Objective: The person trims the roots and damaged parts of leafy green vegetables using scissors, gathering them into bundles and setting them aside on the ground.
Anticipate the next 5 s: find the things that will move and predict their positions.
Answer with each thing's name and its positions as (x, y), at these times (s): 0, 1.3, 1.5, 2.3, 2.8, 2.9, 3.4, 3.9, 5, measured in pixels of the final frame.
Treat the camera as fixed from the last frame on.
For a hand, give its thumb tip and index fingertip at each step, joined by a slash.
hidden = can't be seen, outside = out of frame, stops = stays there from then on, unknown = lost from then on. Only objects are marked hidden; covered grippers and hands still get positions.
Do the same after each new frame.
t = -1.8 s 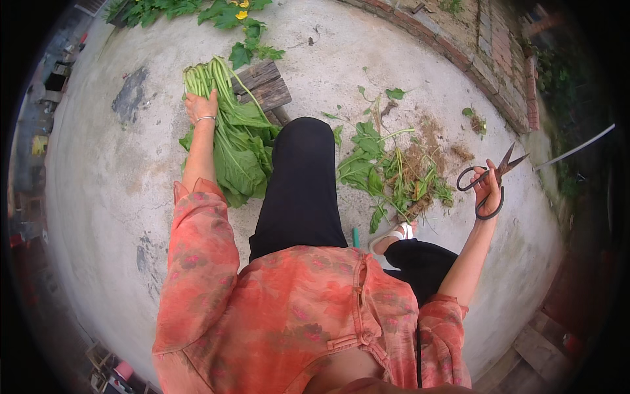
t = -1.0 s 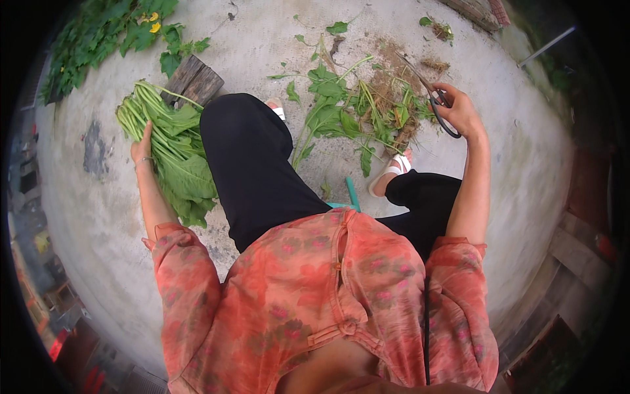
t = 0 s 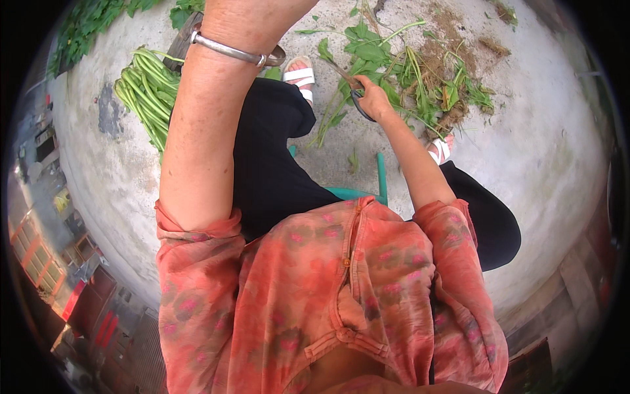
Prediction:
large black-handled scissors: (353, 87) (378, 68) (399, 46) (402, 3) (390, 69) (393, 87) (392, 105) (382, 86) (400, 99)
small bunch of leafy green stalks: (352, 84) (359, 60) (377, 40) (387, 6) outside outside outside outside (383, 27)
right hand: (354, 93)/(354, 75) (379, 86)/(381, 69) (387, 56)/(399, 46) (368, 26)/(386, 4) (377, 76)/(392, 67) (387, 98)/(401, 90) (390, 120)/(400, 104) (390, 100)/(386, 87) (424, 117)/(400, 83)

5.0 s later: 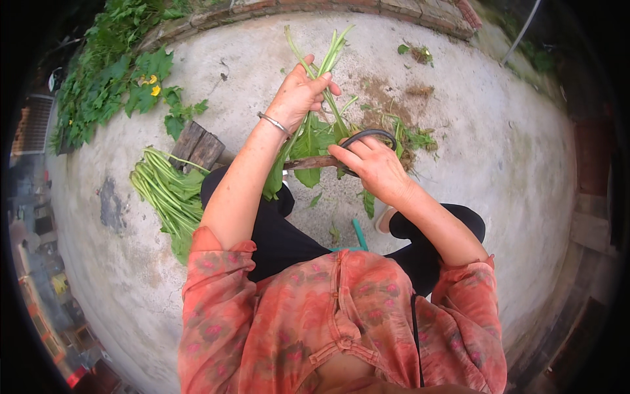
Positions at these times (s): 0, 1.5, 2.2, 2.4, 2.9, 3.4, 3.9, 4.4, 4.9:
large black-handled scissors: (338, 160) (453, 90) (420, 83) (430, 91) (436, 87) (435, 89) (424, 87) (424, 90) (438, 90)
small bunch of leafy green stalks: (310, 118) (342, 119) (345, 125) (361, 132) (364, 131) (110, 186) (171, 213) (180, 202) (173, 197)
left hand: (330, 78)/(313, 61) (356, 115)/(357, 126) (373, 122)/(371, 129) (392, 128)/(384, 134) (388, 132)/(378, 135) (87, 125)/(101, 130) (133, 180)/(140, 188) (157, 171)/(142, 176) (157, 149)/(138, 152)
right hand: (358, 166)/(333, 149) (427, 100)/(437, 80) (402, 109)/(408, 80) (407, 107)/(413, 84) (416, 98)/(421, 72) (435, 93)/(430, 71) (423, 88)/(416, 74) (422, 92)/(416, 80) (429, 95)/(431, 85)

